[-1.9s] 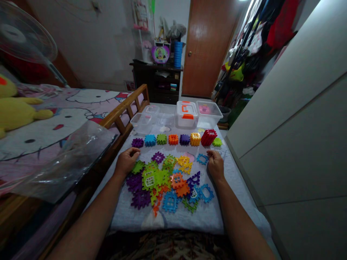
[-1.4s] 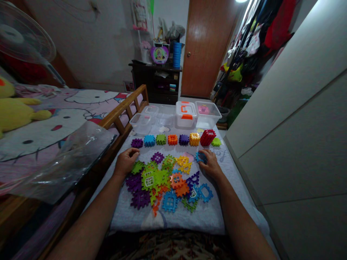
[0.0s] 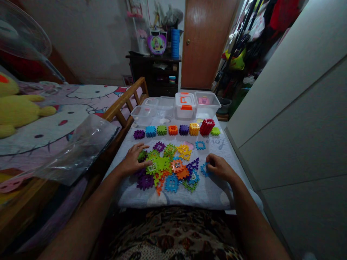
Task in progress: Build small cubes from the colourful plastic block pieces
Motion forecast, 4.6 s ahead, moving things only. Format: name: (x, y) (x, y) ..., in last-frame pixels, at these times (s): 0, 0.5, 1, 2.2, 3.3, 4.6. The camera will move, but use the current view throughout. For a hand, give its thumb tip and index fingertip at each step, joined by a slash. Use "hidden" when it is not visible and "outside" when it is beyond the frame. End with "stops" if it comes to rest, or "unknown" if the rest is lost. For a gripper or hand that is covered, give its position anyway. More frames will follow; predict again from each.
blue square frame piece: (205, 169) (206, 156) (201, 163) (200, 146) stops
lime green solid square piece: (163, 165) (164, 162) hidden (164, 158) stops
left hand: (151, 162)/(149, 148) (157, 174)/(156, 154) (174, 179)/(178, 165) (192, 172)/(195, 164) (144, 144)/(144, 144) (144, 146)/(144, 146)
right hand: (210, 166)/(207, 164) (208, 157)/(203, 154) (199, 165)/(196, 162) (205, 150)/(199, 139) (203, 149)/(198, 143) (203, 150)/(199, 143)

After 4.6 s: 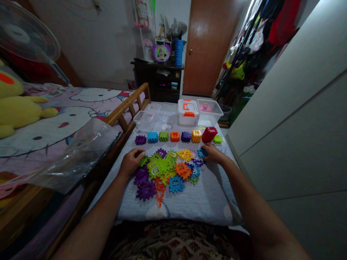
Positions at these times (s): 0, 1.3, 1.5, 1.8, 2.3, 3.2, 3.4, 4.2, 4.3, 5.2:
blue square frame piece: (202, 153) (154, 136) (151, 134) stops
blue square frame piece: (202, 152) (155, 135) (152, 133) (151, 133) (151, 134) hidden hidden hidden hidden hidden
left hand: (145, 153)/(145, 153) (144, 153)/(145, 153) (143, 153)/(145, 153) (143, 152)/(145, 153) (143, 153)/(145, 153) (144, 153)/(145, 153) (144, 153)/(145, 152) (150, 142)/(145, 138) stops
right hand: (205, 158)/(201, 151) (156, 141)/(158, 133) (153, 138)/(155, 132) (152, 138)/(153, 131) (152, 138)/(153, 132) (181, 141)/(179, 137) (196, 152)/(193, 149) (205, 157)/(204, 155) stops

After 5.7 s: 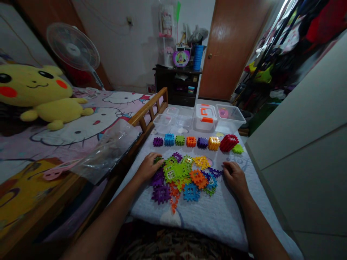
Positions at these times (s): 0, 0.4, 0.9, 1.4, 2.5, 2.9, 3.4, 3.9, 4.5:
lime green solid square piece: (183, 170) (183, 170) (183, 170) (183, 170) (189, 165) (203, 162) (215, 165) (223, 167) (228, 169)
right hand: (224, 168)/(222, 165) (224, 168)/(222, 165) (224, 168)/(222, 165) (195, 169)/(191, 163) (199, 160)/(199, 158) (207, 162)/(205, 161) (217, 167)/(215, 166) (229, 172)/(224, 167) (208, 168)/(204, 165)

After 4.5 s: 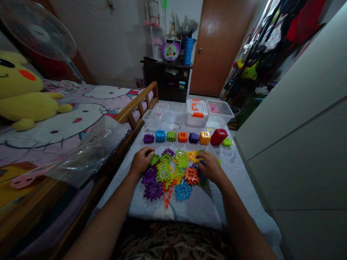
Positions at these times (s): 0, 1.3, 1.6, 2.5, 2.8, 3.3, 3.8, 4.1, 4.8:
lime green solid square piece: (218, 162) hidden hidden (216, 160) (215, 161) (214, 161) (223, 155) (229, 142) (226, 141)
right hand: (199, 162)/(196, 159) (206, 153)/(204, 152) (205, 161)/(203, 158) (215, 163)/(216, 155) (212, 164)/(213, 158) (212, 164)/(215, 159) (221, 159)/(221, 151) (230, 146)/(228, 138) (227, 146)/(223, 138)

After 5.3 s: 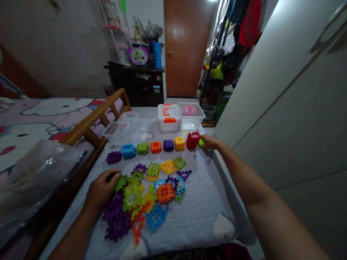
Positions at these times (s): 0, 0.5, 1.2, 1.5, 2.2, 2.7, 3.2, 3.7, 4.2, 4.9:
green window piece: (153, 171) (153, 171) (153, 171) (153, 171) (153, 171) (153, 169) (162, 169) (166, 169) stops
right hand: (204, 149)/(198, 140) (205, 150)/(200, 143) (204, 151)/(199, 144) (205, 151)/(199, 143) (192, 162)/(190, 160) (154, 172)/(156, 168) (169, 168)/(164, 169) (177, 166)/(179, 160) (189, 158)/(186, 155) (177, 170)/(174, 159)

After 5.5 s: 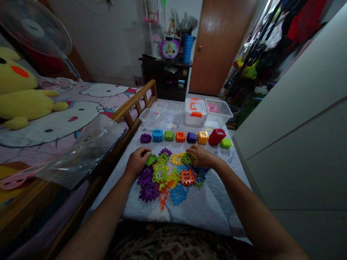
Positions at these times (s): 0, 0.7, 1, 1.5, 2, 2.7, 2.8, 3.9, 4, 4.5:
green window piece: (188, 159) (187, 159) (187, 159) (178, 141) (168, 133) stops
green patterned square piece: (189, 157) (187, 157) (188, 158) (178, 140) (168, 132) stops
right hand: (194, 163)/(185, 153) (192, 161)/(183, 154) (193, 161)/(185, 156) (181, 148)/(181, 139) (171, 137)/(172, 130) (171, 140)/(169, 129) (170, 141)/(169, 128) (183, 144)/(182, 136) (192, 150)/(190, 144) (206, 159)/(205, 156)

